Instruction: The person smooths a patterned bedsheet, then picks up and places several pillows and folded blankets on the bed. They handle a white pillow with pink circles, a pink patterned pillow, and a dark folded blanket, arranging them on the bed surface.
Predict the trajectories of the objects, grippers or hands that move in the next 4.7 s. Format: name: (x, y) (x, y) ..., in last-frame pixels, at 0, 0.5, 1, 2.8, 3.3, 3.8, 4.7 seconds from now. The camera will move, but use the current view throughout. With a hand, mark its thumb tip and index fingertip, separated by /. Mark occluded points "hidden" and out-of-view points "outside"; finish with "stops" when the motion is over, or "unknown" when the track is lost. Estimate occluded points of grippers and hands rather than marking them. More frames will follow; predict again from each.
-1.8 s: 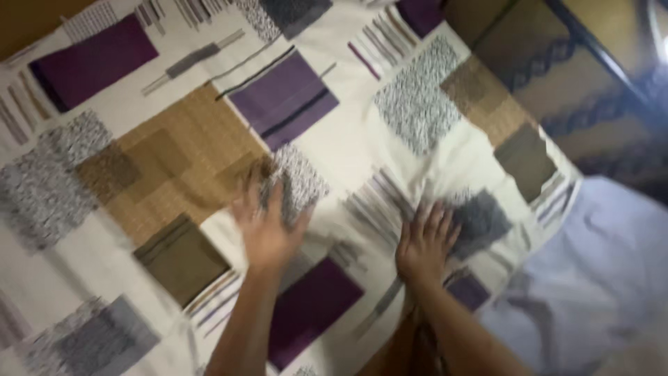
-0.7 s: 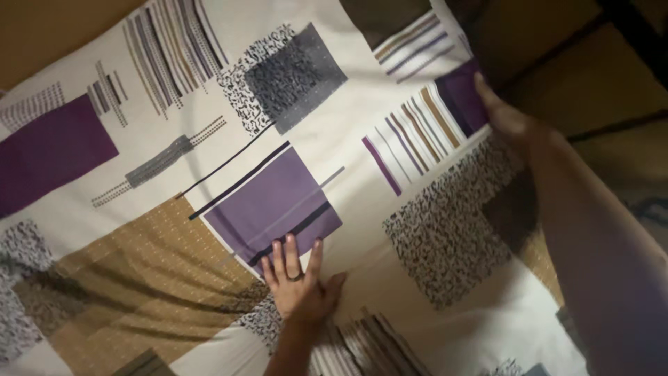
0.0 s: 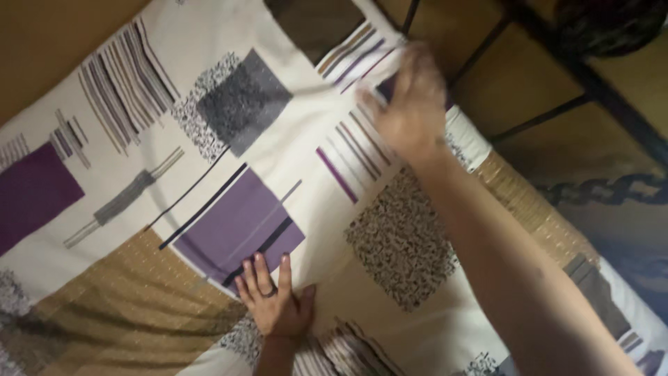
left hand: (315, 285)/(286, 257) (320, 281)/(288, 254) (323, 283)/(290, 256) (320, 291)/(291, 263) (320, 290)/(289, 264) (317, 284)/(287, 257) (315, 276)/(286, 242)
right hand: (363, 87)/(413, 43) (407, 51)/(412, 62) (392, 36)/(404, 44) unknown

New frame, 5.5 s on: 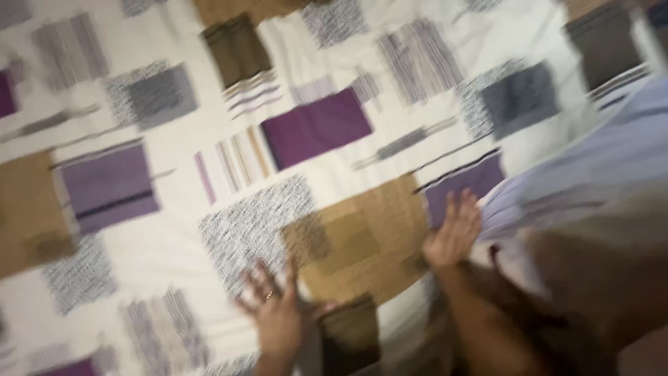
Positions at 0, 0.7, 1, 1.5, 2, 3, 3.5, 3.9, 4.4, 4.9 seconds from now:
left hand: (333, 300)/(288, 254) outside/(280, 320) outside/(285, 321) outside outside outside outside outside outside outside
right hand: (433, 223)/(454, 192) (445, 311)/(451, 267) outside outside outside outside outside outside unknown

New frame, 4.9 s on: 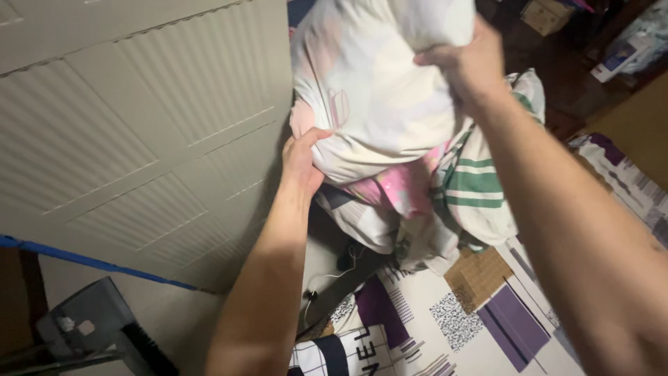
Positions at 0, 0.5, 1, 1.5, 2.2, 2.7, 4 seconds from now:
white pillow with pink circles: (378, 84) (618, 167) outside outside outside outside outside
left hand: (326, 131)/(328, 116) (491, 256)/(479, 234) outside outside outside outside outside
right hand: (420, 59)/(428, 26) outside outside outside outside outside outside

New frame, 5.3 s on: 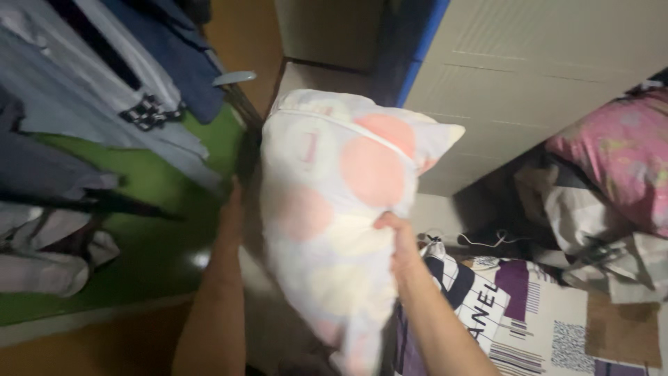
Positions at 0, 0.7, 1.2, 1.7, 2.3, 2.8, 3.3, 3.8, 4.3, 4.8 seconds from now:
white pillow with pink circles: (339, 214) (475, 322) outside outside stops
pink patterned pillow: (621, 157) (621, 157) (621, 157) outside outside outside outside outside (486, 354) (355, 247)
left hand: (237, 175)/(245, 167) (401, 250)/(390, 248) outside/(518, 366) outside outside outside outside outside/(534, 347) (432, 290)/(433, 288) (313, 224)/(293, 207)
right hand: (376, 225)/(368, 217) (520, 335)/(515, 330) outside outside outside/(570, 374) outside outside outside outside (461, 310)/(448, 287)

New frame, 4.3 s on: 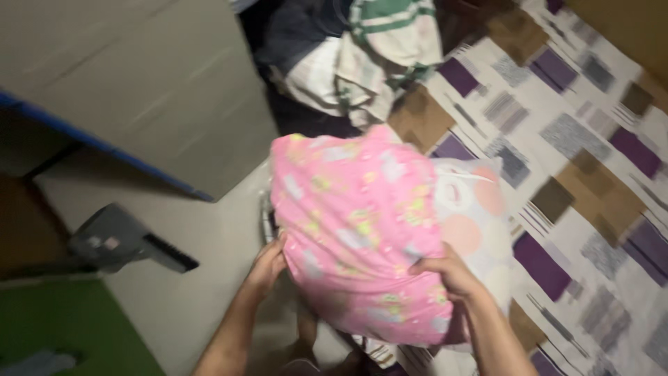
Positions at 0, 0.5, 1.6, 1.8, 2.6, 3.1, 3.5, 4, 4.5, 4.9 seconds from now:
pink patterned pillow: (360, 238) (173, 284) (115, 368) (122, 361) (76, 363) (118, 361) (110, 361) (151, 370) (168, 314) (160, 308)
left hand: (279, 243)/(287, 237) (89, 321)/(78, 319) outside outside outside outside outside/(34, 374) (91, 365)/(111, 347) (89, 362)/(113, 346) (135, 356)/(147, 346)
right hand: (416, 267)/(406, 243) (265, 252)/(264, 238) (181, 292)/(190, 278) (194, 287)/(203, 277) (181, 273)/(189, 270) (194, 327)/(167, 268) outside/(98, 329) (169, 360)/(149, 322) (186, 301)/(172, 289) (167, 274)/(146, 250)

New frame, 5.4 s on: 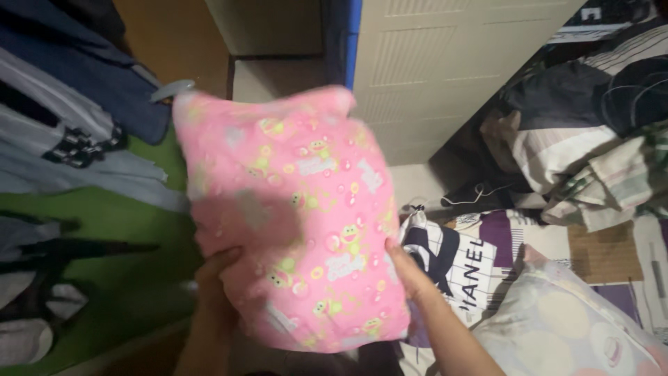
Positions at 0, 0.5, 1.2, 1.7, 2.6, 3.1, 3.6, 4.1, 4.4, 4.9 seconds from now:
pink patterned pillow: (294, 221) (316, 227) (305, 215) (297, 212) (308, 237) (426, 248) outside outside outside outside
left hand: (261, 266)/(262, 262) (252, 259)/(257, 255) (252, 229)/(267, 223) (213, 196)/(221, 197) (204, 211)/(221, 215) (292, 172)/(314, 150) outside outside outside/(577, 366) outside
right hand: (381, 239)/(377, 234) (343, 250)/(345, 225) (387, 246)/(389, 208) (377, 267)/(375, 242) (448, 238)/(419, 243) (636, 295)/(588, 264) outside outside outside outside

